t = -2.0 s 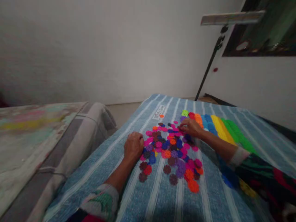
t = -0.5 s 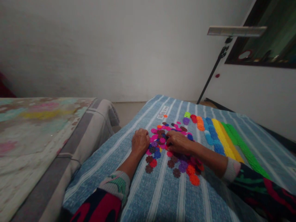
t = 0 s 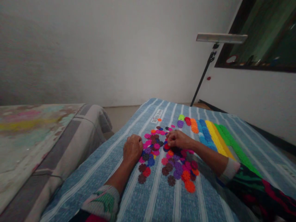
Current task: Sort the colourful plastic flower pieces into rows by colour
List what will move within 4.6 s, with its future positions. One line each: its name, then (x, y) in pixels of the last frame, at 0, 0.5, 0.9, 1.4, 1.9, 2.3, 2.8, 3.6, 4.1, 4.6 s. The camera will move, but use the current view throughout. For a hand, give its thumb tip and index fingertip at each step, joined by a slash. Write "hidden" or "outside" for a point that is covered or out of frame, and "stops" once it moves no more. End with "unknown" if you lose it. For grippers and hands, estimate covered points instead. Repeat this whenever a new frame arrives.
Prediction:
red-orange plastic flower piece: (167, 142) (191, 121) (189, 124) hidden hidden hidden hidden hidden hidden hidden
right hand: (169, 145)/(169, 146) (192, 123)/(191, 124) (191, 123)/(190, 125) (172, 134)/(172, 136) (162, 160)/(160, 157) (153, 156)/(155, 157) (154, 155)/(153, 157) (195, 123)/(193, 125) (192, 123)/(191, 124) (154, 163)/(156, 166)

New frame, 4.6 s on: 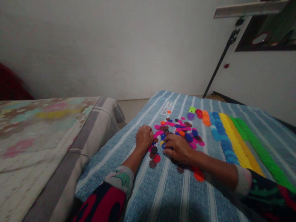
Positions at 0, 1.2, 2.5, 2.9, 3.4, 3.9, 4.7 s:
red plastic flower piece: (157, 158) (203, 116) hidden hidden hidden hidden hidden
left hand: (150, 131)/(152, 132) (150, 131)/(151, 132) (151, 133)/(152, 132) (151, 135)/(154, 133) (151, 135)/(153, 137) (154, 139)/(155, 141) (157, 140)/(158, 140)
right hand: (163, 151)/(165, 153) (203, 116)/(203, 119) (167, 147)/(165, 145) (159, 157)/(158, 153) (167, 157)/(167, 154) (161, 164)/(161, 159) (179, 139)/(180, 138)

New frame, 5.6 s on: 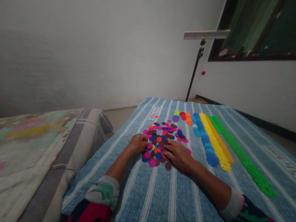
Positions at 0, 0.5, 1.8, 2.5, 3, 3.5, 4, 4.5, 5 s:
orange plastic flower piece: (159, 139) (159, 139) (159, 139) (159, 139) (159, 139) (152, 143) (153, 142) hidden hidden
right hand: (165, 151)/(165, 151) (160, 149)/(162, 151) (164, 133)/(166, 136) (166, 134)/(167, 137) (169, 131)/(166, 132) (160, 139)/(160, 144) (159, 142)/(157, 144) (157, 142)/(155, 142) (156, 143)/(154, 144)

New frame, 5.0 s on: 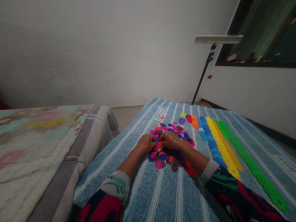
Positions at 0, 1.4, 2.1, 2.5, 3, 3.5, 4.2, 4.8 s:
left hand: (155, 144)/(155, 146) (153, 141)/(153, 145) (152, 142)/(153, 146) (153, 142)/(153, 146) (149, 137)/(150, 139) (149, 139)/(149, 139) (151, 140)/(151, 140) (150, 141)/(151, 141)

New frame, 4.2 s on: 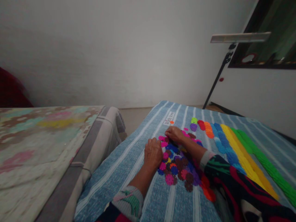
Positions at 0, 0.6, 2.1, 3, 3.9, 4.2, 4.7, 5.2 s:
orange plastic flower piece: (172, 123) (172, 123) (207, 132) hidden hidden hidden hidden hidden
right hand: (167, 133)/(169, 138) (175, 123)/(173, 125) (210, 132)/(207, 132) (208, 141)/(207, 142) (212, 167)/(210, 169) (211, 166)/(209, 167) (213, 162)/(208, 158) (210, 170)/(211, 173)

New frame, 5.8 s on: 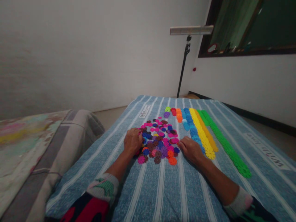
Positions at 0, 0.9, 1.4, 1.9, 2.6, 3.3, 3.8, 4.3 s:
orange plastic flower piece: hidden hidden (169, 140) (176, 142) (182, 136) (180, 121) stops
left hand: (140, 134)/(143, 134) (171, 143)/(170, 142) (168, 138)/(167, 143) (174, 141)/(171, 144) (161, 140)/(160, 145) (143, 135)/(144, 141) stops
right hand: (179, 142)/(179, 147) (178, 144)/(179, 147) (177, 143)/(177, 148) (178, 141)/(175, 142) (183, 134)/(182, 139) (181, 121)/(181, 122) stops

